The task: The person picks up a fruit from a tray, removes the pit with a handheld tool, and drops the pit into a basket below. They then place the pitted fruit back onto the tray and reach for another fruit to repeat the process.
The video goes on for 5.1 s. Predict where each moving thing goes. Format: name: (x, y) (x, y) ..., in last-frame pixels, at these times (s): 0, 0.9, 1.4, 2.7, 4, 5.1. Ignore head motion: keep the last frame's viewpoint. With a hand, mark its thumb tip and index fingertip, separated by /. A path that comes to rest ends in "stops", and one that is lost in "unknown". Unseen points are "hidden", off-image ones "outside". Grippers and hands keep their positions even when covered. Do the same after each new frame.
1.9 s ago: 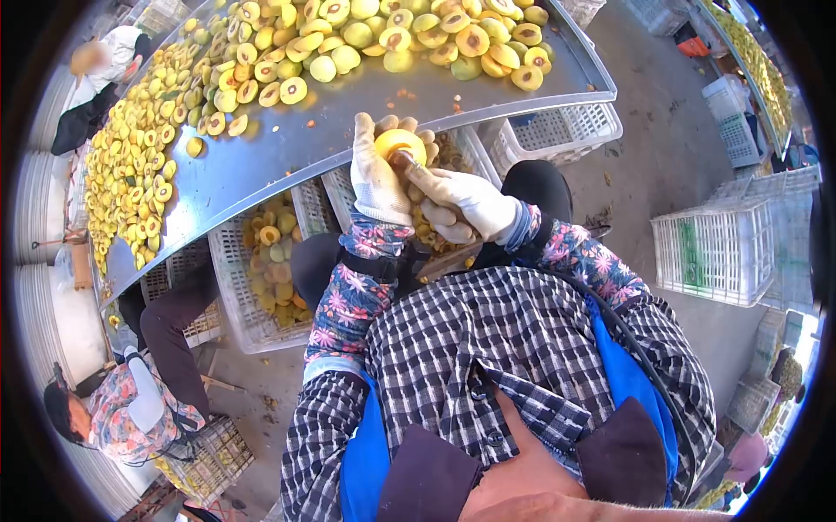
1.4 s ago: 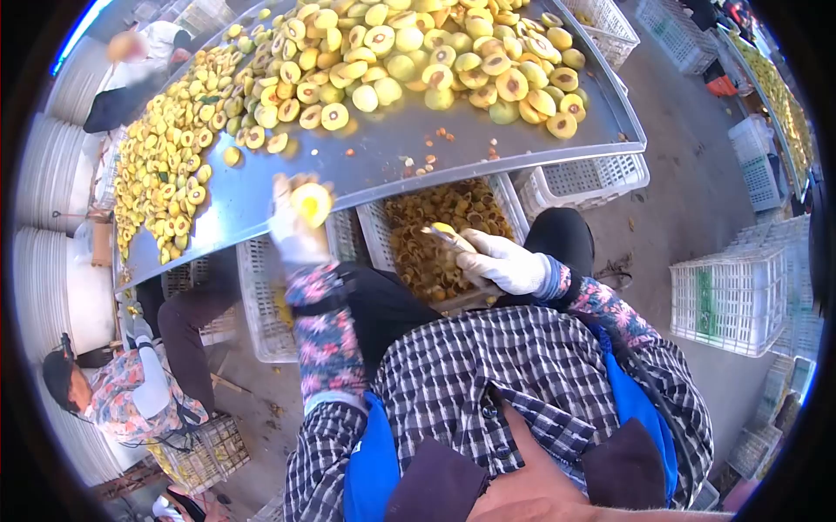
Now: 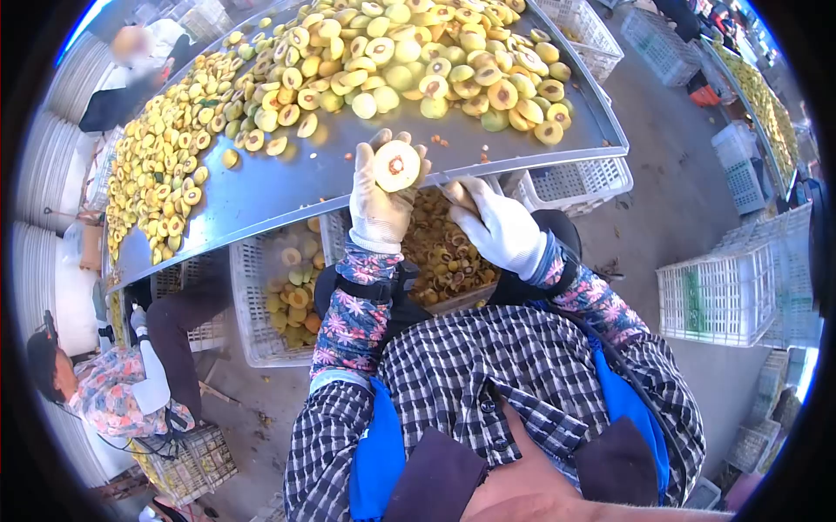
wooden-handled pitting knife: (458, 197) (441, 205) (453, 208) (454, 265) (424, 175) (449, 183)
yellow peach half: (396, 166) (430, 180) (435, 186) hidden hidden hidden
left hand: (357, 147)/(388, 136) (419, 155)/(429, 161) (410, 162)/(433, 141) (383, 129)/(363, 107) (355, 140)/(396, 140) (387, 143)/(411, 144)
right hand: (458, 215)/(464, 181) (441, 226)/(450, 212) (459, 199)/(450, 228) (458, 281)/(459, 266) (426, 199)/(440, 177) (445, 203)/(459, 177)

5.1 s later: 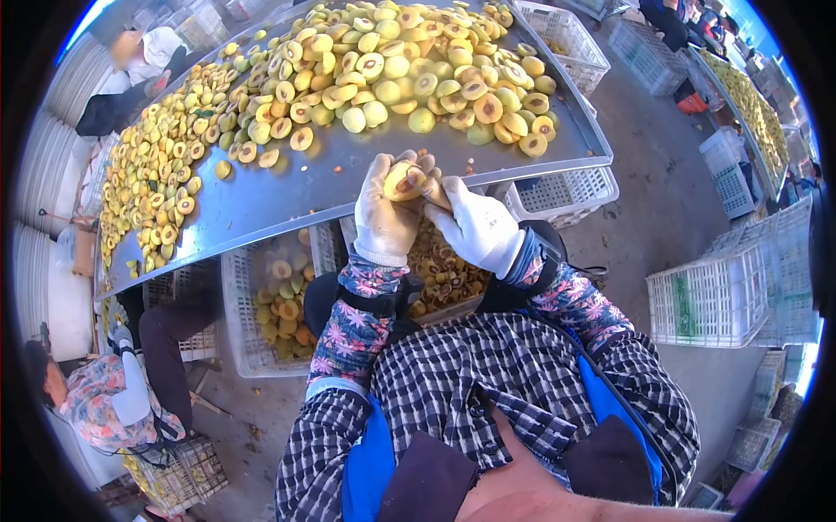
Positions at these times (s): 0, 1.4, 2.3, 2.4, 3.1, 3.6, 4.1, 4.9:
wooden-handled pitting knife: (435, 194) (445, 237) (548, 89) (538, 84) (417, 98) (464, 87) (502, 253) (444, 219)
yellow peach half: (404, 181) (386, 219) hidden hidden hidden hidden hidden hidden
yellow peach half: hidden hidden hidden hidden hidden hidden (373, 153) (407, 203)
heap of peach halves: (455, 89) (455, 89) (455, 89) (455, 89) (406, 132) (396, 153) stops
left hand: (376, 156)/(398, 157) (387, 193)/(392, 193) (267, 208)/(254, 192) (289, 158)/(282, 143) (360, 106)/(351, 94) (372, 151)/(368, 131) (380, 150)/(377, 137) (384, 201)/(398, 170)
right hand: (431, 213)/(445, 188) (447, 247)/(451, 256) (544, 96)/(550, 94) (532, 89)/(538, 86) (421, 111)/(415, 99) (464, 109)/(458, 88) (494, 275)/(486, 251) (440, 237)/(448, 209)

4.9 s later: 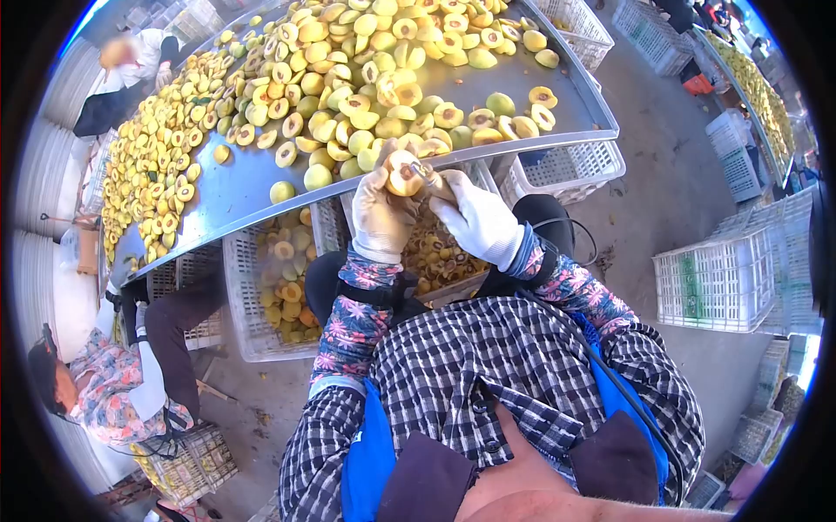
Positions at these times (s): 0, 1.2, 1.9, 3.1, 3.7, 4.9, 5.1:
wooden-handled pitting knife: (440, 188) (431, 210) (467, 232) (461, 249) (437, 203) (443, 204) (443, 209)
yellow peach half: (404, 174) (416, 199) (457, 214) hidden hidden hidden hidden
yellow peach half: hidden hidden hidden hidden (372, 164) (420, 195) (422, 201)
left hand: (381, 172)/(394, 142) (401, 158)/(419, 171) (451, 179)/(463, 192) (381, 160)/(353, 147) (338, 152)/(362, 137) (380, 161)/(412, 171) (388, 177)/(422, 183)
right hand: (437, 206)/(444, 178) (435, 233)/(438, 203) (472, 240)/(468, 253) (467, 265)/(470, 247) (445, 229)/(447, 204) (444, 226)/(452, 202) (446, 234)/(453, 209)

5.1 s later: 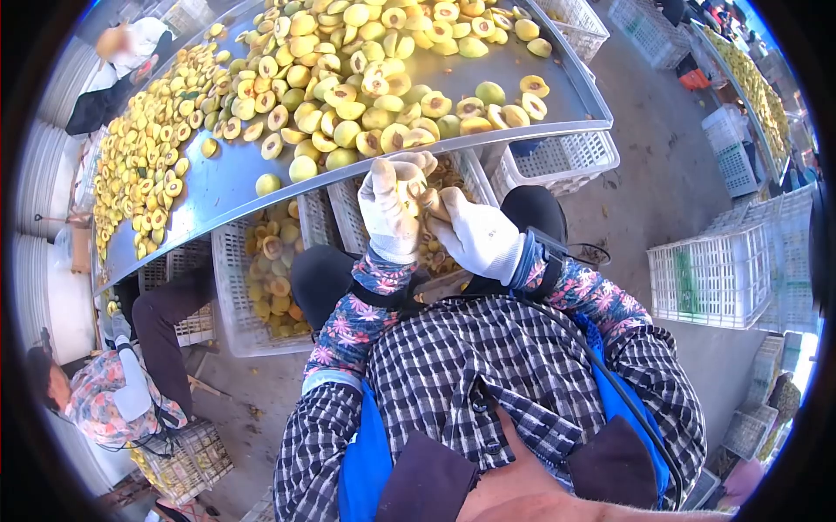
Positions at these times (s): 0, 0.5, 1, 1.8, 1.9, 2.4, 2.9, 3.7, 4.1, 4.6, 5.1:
wooden-handled pitting knife: (432, 202) (435, 199) (431, 196) (433, 198) (435, 207) (431, 214) (447, 230) (672, 416) (719, 386) (454, 158) (450, 161)
yellow peach half: (409, 193) (409, 188) (409, 185) (418, 177) (420, 187) (401, 183) hidden hidden hidden hidden hidden
yellow peach half: hidden hidden hidden hidden hidden hidden hidden (415, 126) (384, 124) (410, 144) (418, 149)
left hand: (372, 168)/(409, 174) (366, 157)/(401, 159) (358, 159)/(393, 162) (391, 162)/(419, 160) (392, 158)/(418, 167) (384, 152)/(400, 162) (362, 149)/(345, 134) (420, 112)/(406, 114) (351, 109)/(385, 95) (378, 127)/(401, 110) (381, 124)/(413, 124)
right hand: (436, 229)/(444, 202) (439, 220)/(447, 195) (431, 224)/(444, 198) (435, 219)/(441, 201) (440, 221)/(437, 213) (434, 236)/(436, 226) (455, 246)/(452, 216) (668, 479)/(632, 512) (663, 489)/(630, 513) (454, 186)/(464, 162) (455, 180)/(461, 147)

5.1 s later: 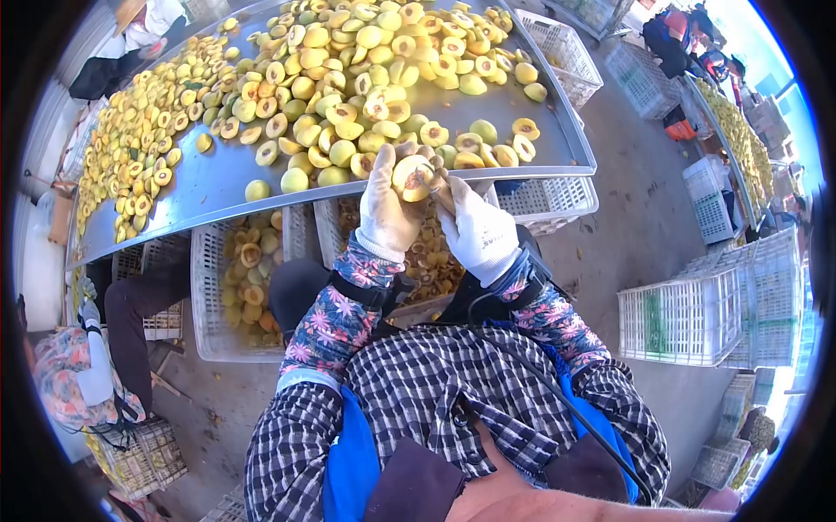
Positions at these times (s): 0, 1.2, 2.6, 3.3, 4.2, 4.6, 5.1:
wooden-handled pitting knife: (443, 193) (431, 220) (432, 257) (454, 189) (443, 212) (447, 220) (439, 263)
yellow peach half: (414, 177) (423, 193) hidden hidden hidden hidden hidden
yellow peach half: hidden hidden hidden (425, 168) (434, 191) (439, 199) hidden
left hand: (383, 148)/(413, 153) (415, 160)/(428, 176) (401, 171)/(387, 157) (396, 142)/(438, 146) (423, 158)/(436, 170) (430, 165)/(443, 173) (319, 182)/(305, 159)
right hand: (445, 211)/(454, 181) (434, 245)/(440, 217) (448, 287)/(424, 254) (452, 212)/(461, 188) (441, 232)/(446, 217) (459, 220)/(450, 241) (450, 290)/(433, 260)

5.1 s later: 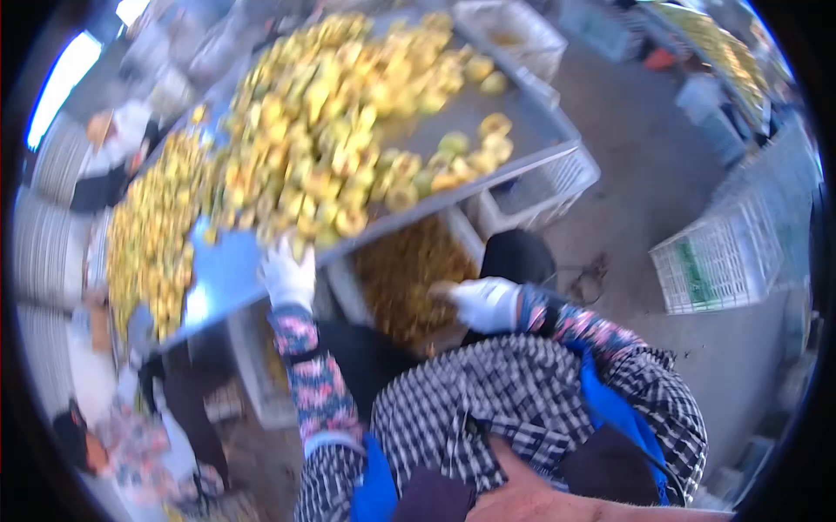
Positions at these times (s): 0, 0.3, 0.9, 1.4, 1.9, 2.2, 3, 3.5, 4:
wooden-handled pitting knife: (443, 291) (439, 288) (424, 252) (411, 239) (412, 240) (410, 238) (432, 263) (434, 297) (434, 291)
yellow peach half: hidden (404, 196) (370, 207) (389, 223) (392, 221) (392, 223) (415, 235) hidden hidden
left hand: (311, 249)/(293, 232) (407, 203)/(403, 179) (347, 199)/(360, 184) (351, 200)/(378, 193) (355, 214)/(377, 199) (355, 216)/(376, 200) (396, 212)/(413, 218) (292, 262)/(275, 258) (361, 227)/(341, 202)
right hand: (460, 313)/(436, 290) (449, 314)/(433, 291) (433, 277)/(431, 251) (414, 255)/(421, 230) (412, 262)/(418, 238) (414, 260)/(420, 238) (438, 257)/(432, 281) (450, 321)/(430, 299) (448, 314)/(424, 286)

